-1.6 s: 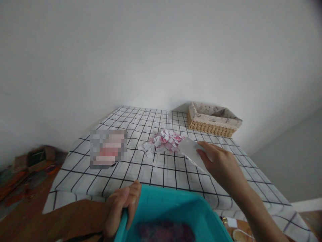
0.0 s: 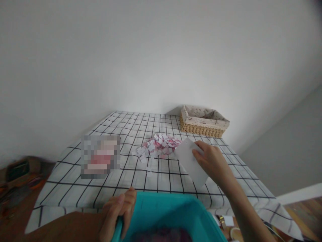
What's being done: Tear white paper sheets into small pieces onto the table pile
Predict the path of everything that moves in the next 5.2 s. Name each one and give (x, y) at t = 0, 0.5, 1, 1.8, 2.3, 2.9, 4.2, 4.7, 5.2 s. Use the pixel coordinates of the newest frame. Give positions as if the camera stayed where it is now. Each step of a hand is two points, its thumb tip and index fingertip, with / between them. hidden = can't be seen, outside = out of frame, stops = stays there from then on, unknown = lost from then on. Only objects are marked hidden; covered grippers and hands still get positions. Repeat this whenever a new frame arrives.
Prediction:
teal plastic bin: (168, 220) (167, 219) (168, 220) (169, 221) (168, 221) (168, 222) (160, 231) (162, 231) (162, 234)
white paper sheet: (191, 162) (186, 159) (182, 161) (179, 157) (180, 155) (178, 156) (173, 161) (169, 162) (166, 166)
right hand: (195, 149)/(190, 151) (191, 147)/(186, 148) (188, 154)/(182, 151) (182, 152)/(177, 149) (185, 151)/(180, 147) (183, 155)/(178, 152) (184, 165)/(176, 164) (183, 166)/(175, 168) (182, 168)/(171, 170)

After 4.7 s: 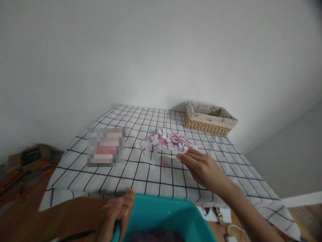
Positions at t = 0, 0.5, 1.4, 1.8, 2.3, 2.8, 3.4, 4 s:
white paper sheet: (172, 157) (169, 160) (171, 160) (162, 165) (165, 158) (168, 158) (169, 154) (171, 162)
left hand: (122, 195)/(118, 240) (122, 196)/(120, 241) (121, 195)/outside (122, 197)/outside (123, 196)/(122, 241) (122, 196)/(122, 241) (123, 195)/(122, 241) (123, 198)/outside
right hand: (187, 161)/(178, 163) (185, 163)/(174, 164) (186, 166)/(178, 168) (177, 166)/(169, 169) (176, 158)/(169, 160) (173, 153)/(168, 157) (176, 152)/(171, 155) (180, 155)/(175, 161)

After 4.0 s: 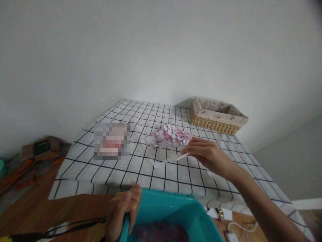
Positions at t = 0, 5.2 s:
white paper sheet: (177, 158) (230, 170)
right hand: (187, 152)/(181, 157) (252, 177)/(241, 172)

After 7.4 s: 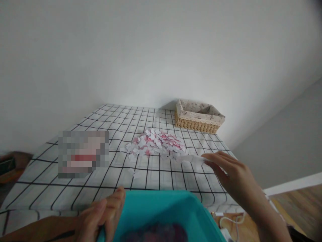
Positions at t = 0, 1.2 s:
teal plastic bin: (162, 218) (153, 217)
white paper sheet: (193, 159) (180, 146)
left hand: (108, 198)/outside (106, 191)/(102, 240)
right hand: (207, 161)/(199, 161) (192, 146)/(186, 145)

